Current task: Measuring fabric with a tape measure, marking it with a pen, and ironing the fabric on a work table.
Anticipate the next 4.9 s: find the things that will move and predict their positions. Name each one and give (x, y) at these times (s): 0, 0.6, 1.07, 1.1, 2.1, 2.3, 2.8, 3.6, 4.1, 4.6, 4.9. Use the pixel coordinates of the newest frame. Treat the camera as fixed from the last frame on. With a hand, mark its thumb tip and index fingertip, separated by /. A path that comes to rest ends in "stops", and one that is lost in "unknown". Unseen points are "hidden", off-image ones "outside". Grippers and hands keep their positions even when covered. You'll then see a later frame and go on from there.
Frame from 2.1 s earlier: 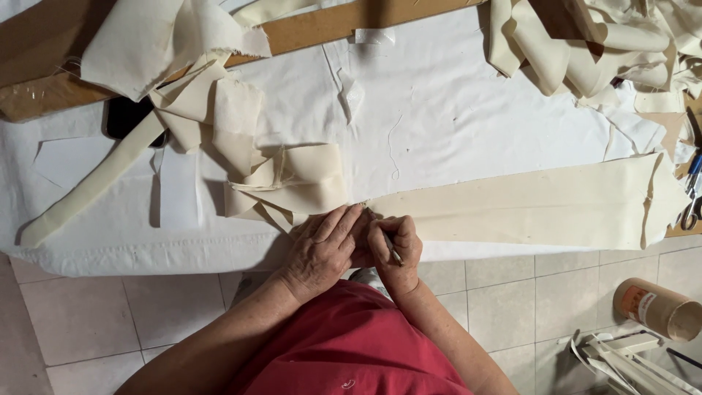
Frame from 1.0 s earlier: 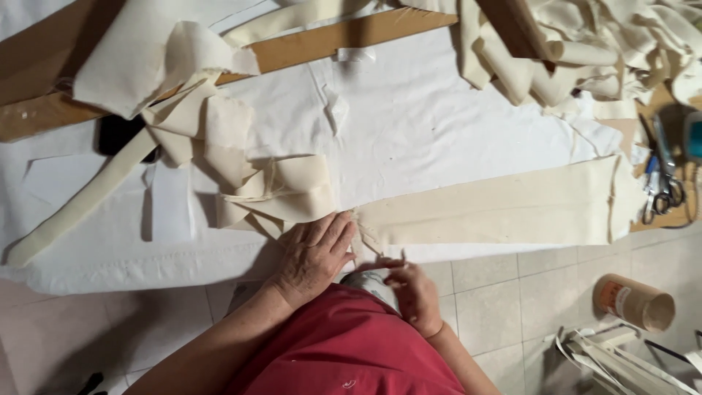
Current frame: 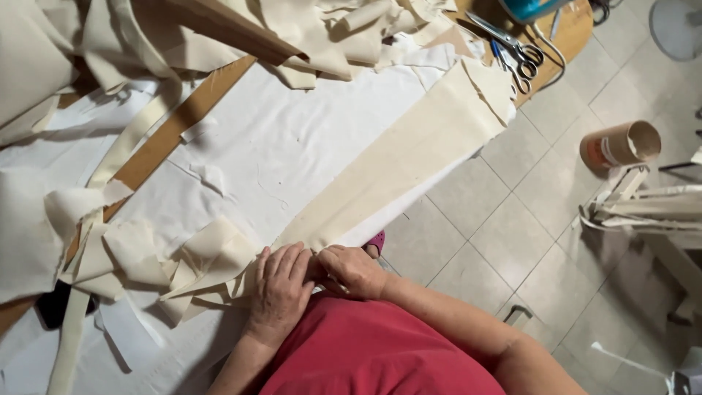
long cream tie-shaped fabric piece: (378, 167) (378, 167) (378, 167) (378, 167) (378, 167) (378, 167) (394, 164) (329, 211) (353, 192) (326, 207) (332, 202)
pen with orange end: hidden (494, 250) (517, 220) (481, 224) (348, 74) (350, 54) stops
green and white tape measure: hidden (261, 203) (379, 309) (369, 309) (193, 117) (255, 125) stops
left hand: (311, 282)/(309, 252) (22, 201)/(59, 178) (250, 210)/(263, 174) (285, 216)/(296, 182) (212, 153)/(184, 124) (288, 231)/(268, 216) (293, 260)/(262, 264) (184, 318)/(171, 316) (340, 186)/(332, 170) (372, 150)/(362, 138) (394, 131)/(383, 117)
right hand: (320, 278)/(326, 268) (463, 255)/(476, 234) (467, 208)/(485, 184) (439, 221)/(461, 193) (376, 112)/(369, 68) (449, 98)/(448, 79) (502, 87)/(527, 70) (470, 106)/(471, 90) (419, 98)/(412, 86) stops

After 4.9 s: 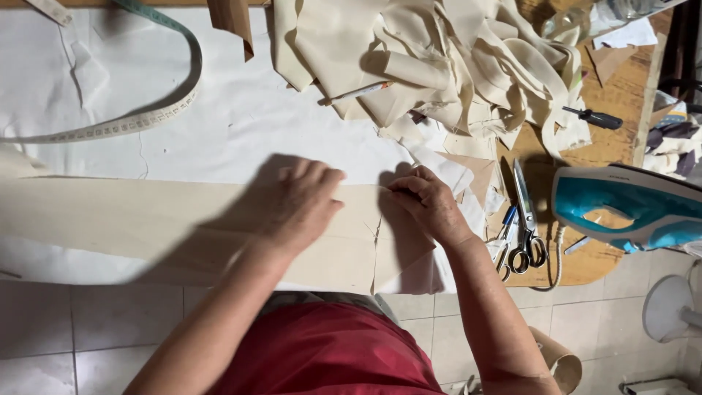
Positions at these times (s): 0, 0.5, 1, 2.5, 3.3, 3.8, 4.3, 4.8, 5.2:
long cream tie-shaped fabric piece: (181, 225) (188, 227) (190, 223) (195, 224) (193, 233) (188, 234) (171, 229) (163, 233) (147, 227)
teal and white steam iron: (625, 208) (625, 208) (625, 208) (625, 208) (472, 254) (449, 243) (440, 229) (422, 227) (406, 224)
left hand: (336, 206)/(335, 184) (371, 197)/(372, 188) (379, 199)/(376, 201) (374, 207)/(390, 197) (369, 214)/(382, 207) (369, 214)/(381, 202) (322, 197)/(316, 205) (319, 203)/(314, 207) (288, 196)/(285, 202)
right hand: (391, 196)/(392, 186) (391, 198)/(392, 190) (398, 200)/(390, 193) (601, 246)/(647, 247) (474, 275)/(492, 232) (446, 252)/(455, 211) (443, 242)/(443, 199) (423, 240)/(422, 199) (407, 240)/(404, 196)

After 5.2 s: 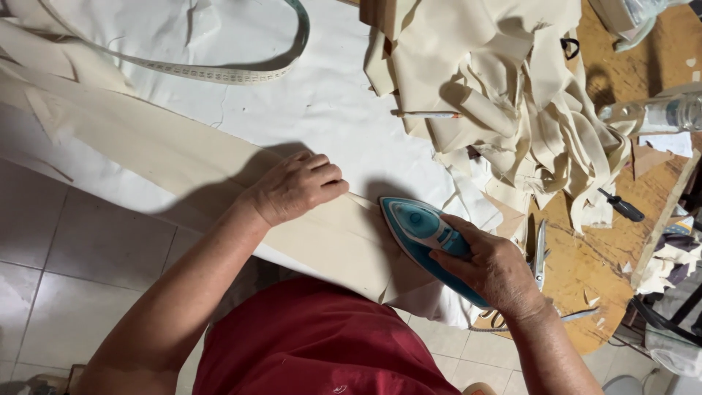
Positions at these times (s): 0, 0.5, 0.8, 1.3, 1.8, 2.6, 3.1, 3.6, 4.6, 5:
long cream tie-shaped fabric piece: (203, 170) (193, 172) (193, 172) (191, 168) (183, 161) (232, 201) (241, 205) (251, 205) (224, 190) (212, 187)
teal and white steam iron: (433, 244) (428, 240) (432, 242) (415, 233) (402, 224) (388, 217) (382, 206) (357, 207) (323, 193) (332, 190)
left hand: (338, 183)/(333, 188) (327, 174)/(324, 184) (311, 175)/(319, 186) (315, 176)/(314, 192) (275, 163)/(283, 174) (266, 164)/(273, 162) (264, 162)/(269, 166) (256, 154)/(276, 167) (206, 151)/(213, 133) (182, 147)/(177, 132)
right hand: (437, 258)/(445, 217) (433, 260)/(438, 217) (440, 262)/(442, 218) (423, 253)/(424, 208) (411, 244)/(413, 198) (397, 235)/(397, 187) (384, 223)/(384, 176) (365, 226)/(362, 177) (322, 206)/(321, 156) (327, 203)/(331, 154)

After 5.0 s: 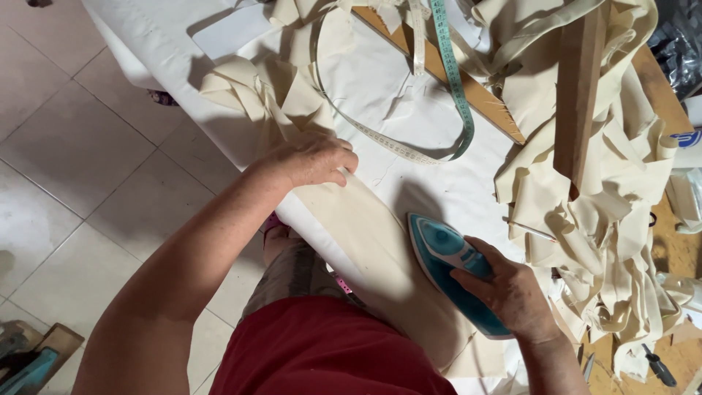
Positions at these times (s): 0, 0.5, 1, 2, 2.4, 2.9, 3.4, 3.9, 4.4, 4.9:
teal and white steam iron: (454, 266) (438, 255) (417, 238) (402, 227) (397, 218) (384, 206) (381, 202) (374, 192) (356, 180) (335, 160)
left hand: (342, 186)/(343, 174) (334, 167)/(350, 184) (341, 166)/(350, 178) (299, 159)/(303, 144) (294, 133)/(301, 138) (285, 131)/(302, 131) (275, 113)/(283, 128) (274, 118)/(270, 118) (276, 120)/(284, 122) (276, 112)/(275, 123)
right hand: (458, 278)/(466, 238) (444, 269)/(450, 228) (427, 256)/(435, 213) (411, 242)/(417, 200) (405, 234)/(412, 192) (390, 219)/(398, 178) (386, 212)/(394, 172) (380, 204)/(387, 165) (363, 191)/(369, 151) (335, 167)/(345, 126)

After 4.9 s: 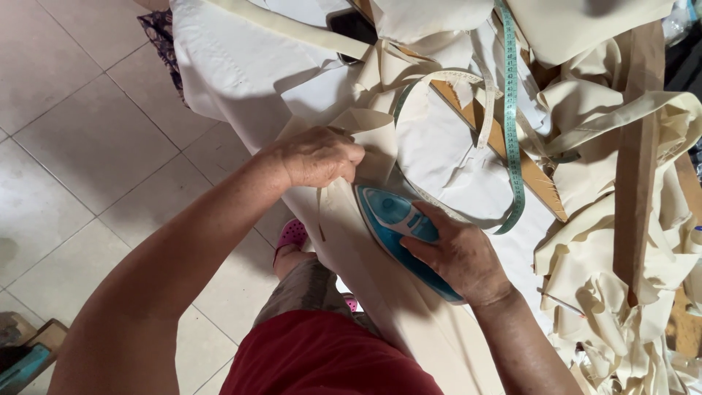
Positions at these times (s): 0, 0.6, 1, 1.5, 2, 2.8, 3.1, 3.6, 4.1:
teal and white steam iron: (406, 236) (478, 309) outside outside outside outside stops
left hand: (342, 170)/(340, 180) (272, 167)/(268, 144) (313, 323)/(291, 336) unknown
right hand: (405, 242)/(417, 201) (479, 318)/(489, 275) outside outside outside outside outside outside outside

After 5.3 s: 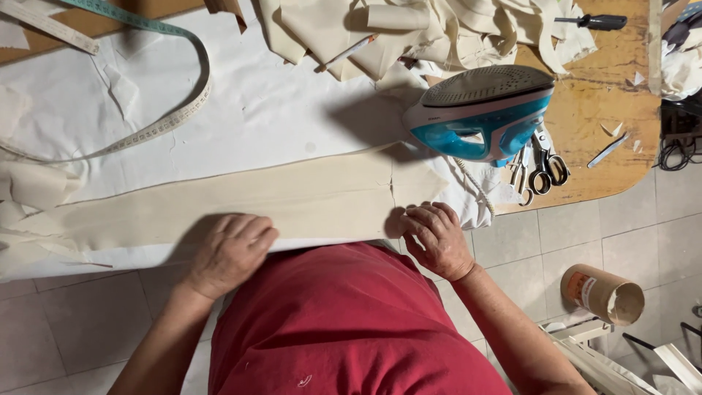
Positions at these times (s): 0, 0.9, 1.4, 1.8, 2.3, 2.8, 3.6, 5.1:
long cream tie-shaped fabric piece: (247, 203) (255, 205) (228, 175) (228, 171) (231, 168) (234, 169) (226, 170) (220, 170)
teal and white steam iron: (480, 114) (480, 114) (480, 114) (480, 114) (480, 114) (480, 114) (456, 133) (390, 218)
left hand: (270, 241)/(273, 234) (157, 214)/(124, 211) (205, 212)/(186, 192) (319, 205)/(309, 206) (319, 190)/(311, 198) (325, 196)/(335, 194) (318, 202)/(343, 198) (304, 192)/(289, 194)
right hand: (400, 234)/(399, 219) (429, 179)/(438, 185) (374, 195)/(373, 187) (370, 196)/(363, 192) (367, 189)/(371, 183) (365, 190)/(373, 183) (461, 185)/(486, 168) (409, 231)/(407, 193)

